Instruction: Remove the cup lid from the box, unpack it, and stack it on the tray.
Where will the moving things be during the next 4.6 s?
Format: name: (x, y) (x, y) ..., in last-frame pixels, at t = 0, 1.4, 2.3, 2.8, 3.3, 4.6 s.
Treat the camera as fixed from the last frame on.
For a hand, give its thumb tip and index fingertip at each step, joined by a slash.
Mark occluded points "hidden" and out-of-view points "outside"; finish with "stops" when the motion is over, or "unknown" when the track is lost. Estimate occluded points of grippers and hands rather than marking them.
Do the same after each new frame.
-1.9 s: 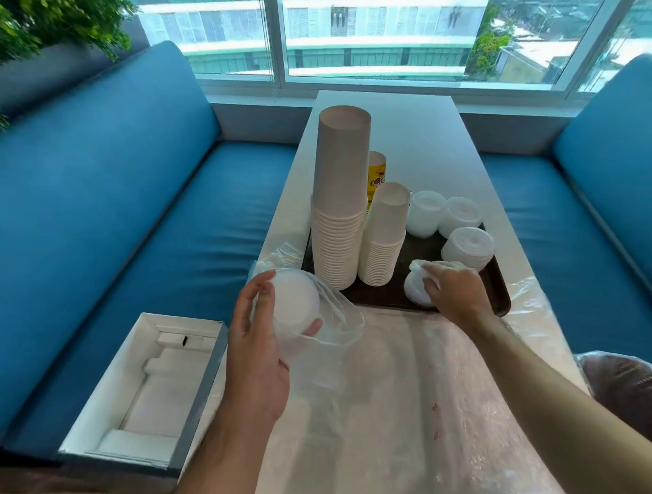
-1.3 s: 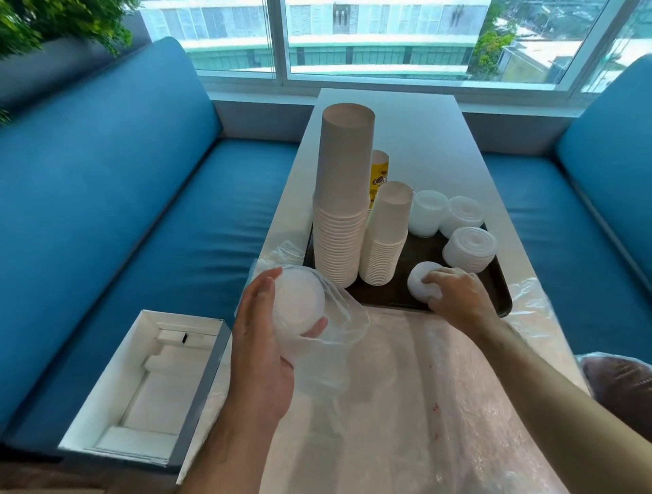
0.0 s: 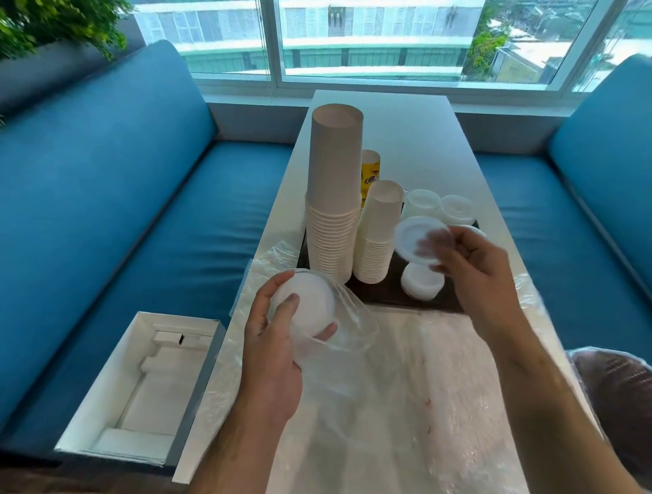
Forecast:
clear plastic bag: (334, 326) (333, 322) (333, 326) (340, 323) (338, 327) (344, 344)
bunch of translucent cup lids: (306, 304) (318, 300) (319, 300) (313, 299) (312, 300) (322, 300)
translucent cup lid: hidden hidden (339, 291) (438, 236) (423, 270) hidden
left hand: (300, 293)/(295, 268) (318, 292)/(308, 259) (317, 282)/(320, 262) (298, 285)/(304, 269) (298, 286)/(305, 270) (320, 294)/(302, 275)
right hand: (435, 236)/(426, 234) (386, 261)/(380, 244) (334, 306)/(331, 276) (448, 243)/(443, 233) (420, 292)/(422, 271) (330, 294)/(327, 254)

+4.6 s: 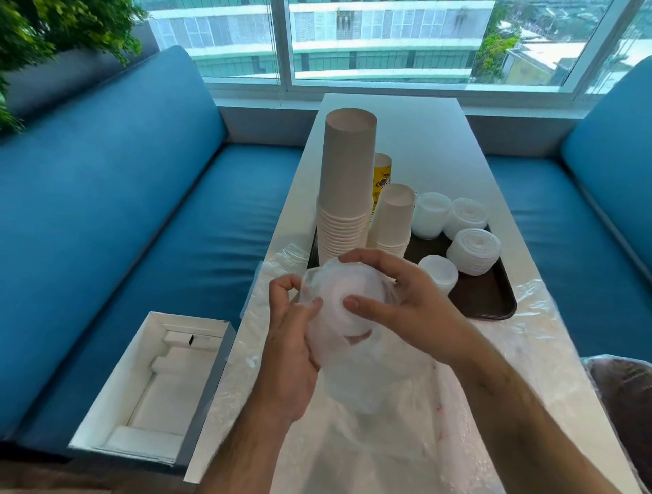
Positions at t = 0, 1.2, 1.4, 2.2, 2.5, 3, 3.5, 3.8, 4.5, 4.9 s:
clear plastic bag: (357, 348) (350, 340) (347, 341) (346, 336) (351, 332) (345, 331) (333, 335) (336, 342) (358, 343) (353, 335)
bunch of translucent cup lids: (334, 304) (328, 302) (325, 301) (318, 304) (324, 302) (331, 300) (323, 300) (320, 303) stops
translucent cup lid: hidden (347, 297) (371, 294) (433, 266) (432, 271) hidden hidden hidden hidden hidden
translucent cup lid: hidden hidden hidden hidden hidden hidden hidden hidden (372, 268) (451, 241)
left hand: (332, 298)/(315, 278) (313, 284)/(326, 261) (305, 279)/(315, 261) (296, 291)/(306, 273) (302, 290)/(312, 272) (320, 290)/(323, 268) (306, 281)/(312, 259) (294, 284)/(305, 263) (315, 295)/(305, 269) (316, 296)/(307, 270)
right hand: (342, 298)/(339, 258) (342, 309)/(351, 272) (354, 303)/(360, 279) (425, 286)/(431, 263) (432, 291)/(429, 274) (394, 261)/(384, 240) (340, 307)/(335, 291) (338, 313)/(329, 290) (392, 257)/(386, 259) (456, 244)/(454, 241)

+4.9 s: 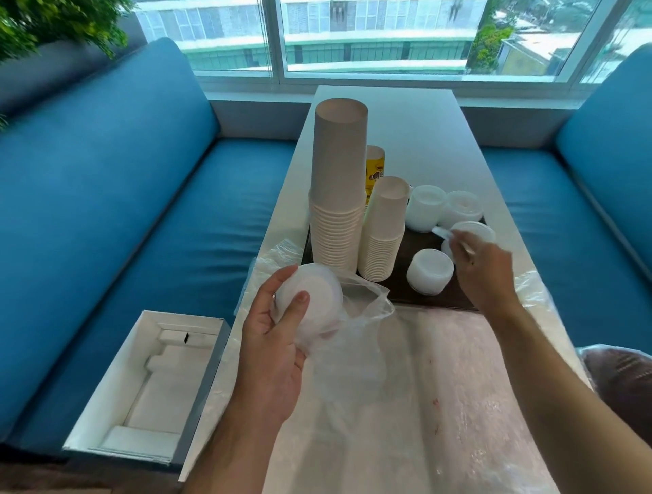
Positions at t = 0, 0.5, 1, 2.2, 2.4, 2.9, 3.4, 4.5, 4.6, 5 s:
clear plastic bag: (346, 331) (351, 323) (342, 318) (328, 314) (331, 314) (334, 307) (336, 309) (340, 312) stops
bunch of translucent cup lids: (310, 297) (313, 296) (313, 288) (299, 289) (303, 289) (306, 289) (312, 289) stops
translucent cup lid: (446, 234) (429, 264) hidden hidden hidden hidden hidden hidden hidden hidden
translucent cup lid: hidden hidden hidden (393, 223) (457, 212) (431, 261) (429, 262) hidden hidden hidden
translucent cup lid: hidden hidden hidden hidden hidden hidden hidden (444, 227) (436, 242) (430, 260)
left hand: (309, 292)/(299, 265) (313, 293)/(302, 263) (323, 290)/(296, 251) (281, 278)/(283, 253) (282, 277)/(285, 254) (289, 279)/(290, 254) (307, 284)/(305, 255) (296, 283)/(293, 256) (298, 283)/(296, 256) (300, 281)/(299, 255)
right hand: (451, 237)/(450, 234) (426, 284)/(425, 262) (389, 245)/(389, 223) (408, 227)/(400, 220) (457, 224)/(453, 211) (427, 282)/(431, 263) (420, 267)/(422, 243) (456, 238)/(449, 225) (448, 252)/(441, 239) (427, 284)/(428, 260)

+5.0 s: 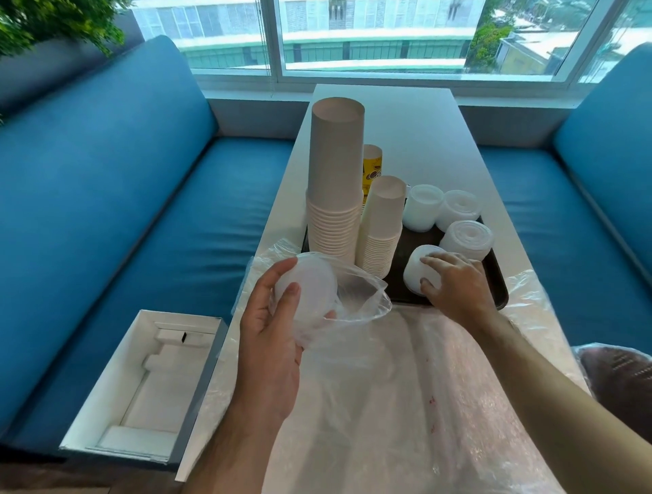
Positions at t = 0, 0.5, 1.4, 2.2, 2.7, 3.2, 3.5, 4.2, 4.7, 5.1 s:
clear plastic bag: (339, 309) (340, 313) (332, 320) (337, 310) (337, 309) (340, 308) (339, 318) (339, 308) (340, 304) (345, 308)
bunch of translucent cup lids: (309, 288) (319, 285) (311, 289) (310, 294) (315, 296) (320, 293) (324, 294) (312, 290) (314, 292) (322, 293)
translucent cup lid: hidden hidden (324, 279) (426, 217) (431, 254) hidden hidden hidden hidden hidden
translucent cup lid: hidden hidden hidden hidden hidden hidden hidden (380, 245) (428, 254) (426, 258)
left hand: (296, 281)/(295, 254) (320, 280)/(306, 254) (294, 278)/(300, 270) (299, 282)/(300, 287) (311, 289)/(307, 287) (317, 288)/(313, 288) (321, 285)/(318, 282) (298, 279)/(300, 278) (303, 284)/(304, 281) (313, 282)/(313, 281)
right hand: (424, 283)/(425, 259) (358, 274)/(355, 246) (326, 293)/(334, 259) (442, 216)/(425, 213) (423, 274)/(432, 254) (417, 269)/(419, 249) (342, 289)/(338, 256) (395, 254)/(388, 241) (421, 273)/(426, 252) (421, 275)/(424, 251)

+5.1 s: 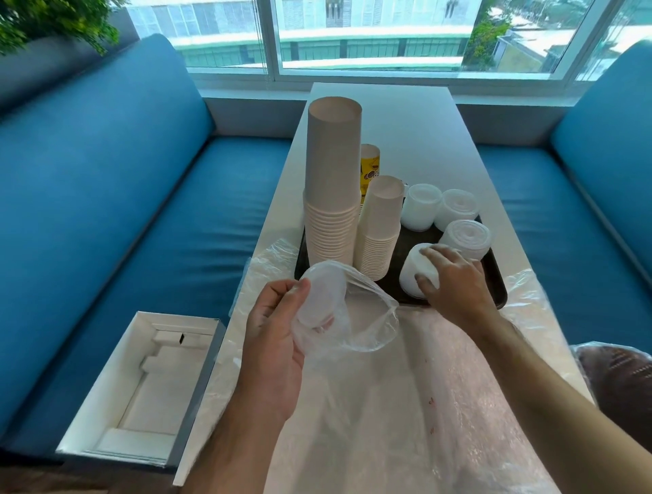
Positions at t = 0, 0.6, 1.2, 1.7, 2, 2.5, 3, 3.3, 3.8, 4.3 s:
clear plastic bag: (343, 311) (363, 341) (363, 328) (357, 319) (355, 318) (346, 311) (346, 293) (329, 274) (318, 287) (335, 310)
stack of white cup lids: (416, 273) (416, 273) (416, 273) (422, 269) (421, 249) (422, 227) stops
translucent cup lid: hidden (359, 293) (437, 231) (427, 255) hidden hidden hidden hidden hidden hidden
left hand: (310, 284)/(310, 283) (351, 305)/(343, 288) (327, 292)/(330, 290) (318, 288)/(322, 285) (314, 287)/(319, 287) (308, 283)/(313, 278) (315, 280)/(316, 256) (296, 281)/(288, 233) (247, 268)/(242, 264) (304, 255)/(303, 267)
right hand: (419, 275)/(423, 251) (358, 297)/(353, 274) (447, 243)/(441, 226) (427, 284)/(426, 257) (431, 265)/(428, 241) (434, 238)/(430, 218) (387, 259)/(381, 250) (369, 282)/(335, 290) (398, 278)/(401, 246) (370, 309)/(386, 290)

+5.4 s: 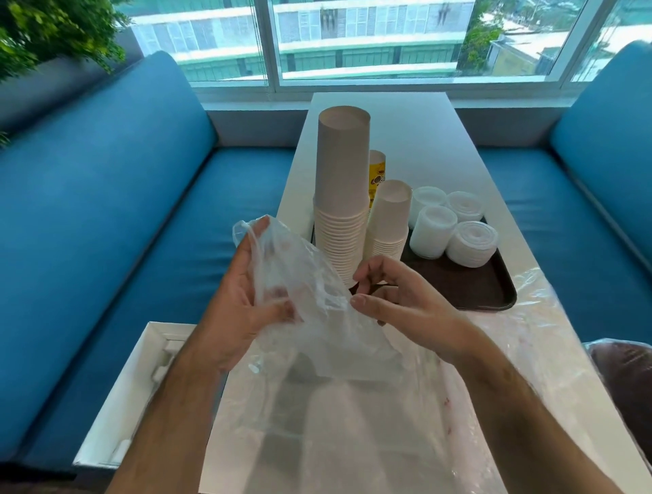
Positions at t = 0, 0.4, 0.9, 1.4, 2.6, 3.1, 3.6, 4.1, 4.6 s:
clear plastic bag: (316, 306) (300, 304) (322, 296) (322, 294) (350, 278) (350, 296) (333, 292) (340, 337) (333, 368)
left hand: (311, 306)/(275, 219) (309, 304)/(271, 212) (284, 317)/(255, 223) (282, 318)/(245, 223) (291, 331)/(291, 285) (282, 338)/(288, 275) (269, 363)/(250, 252) (263, 388)/(270, 281) (280, 408)/(295, 310)
right hand: (350, 302)/(350, 282) (330, 323)/(330, 322) (393, 264)/(406, 246) (435, 233)/(446, 227) (420, 312)/(411, 214) (434, 316)/(415, 226) (437, 327)/(411, 244) (414, 377)/(393, 280) (351, 395)/(349, 344)

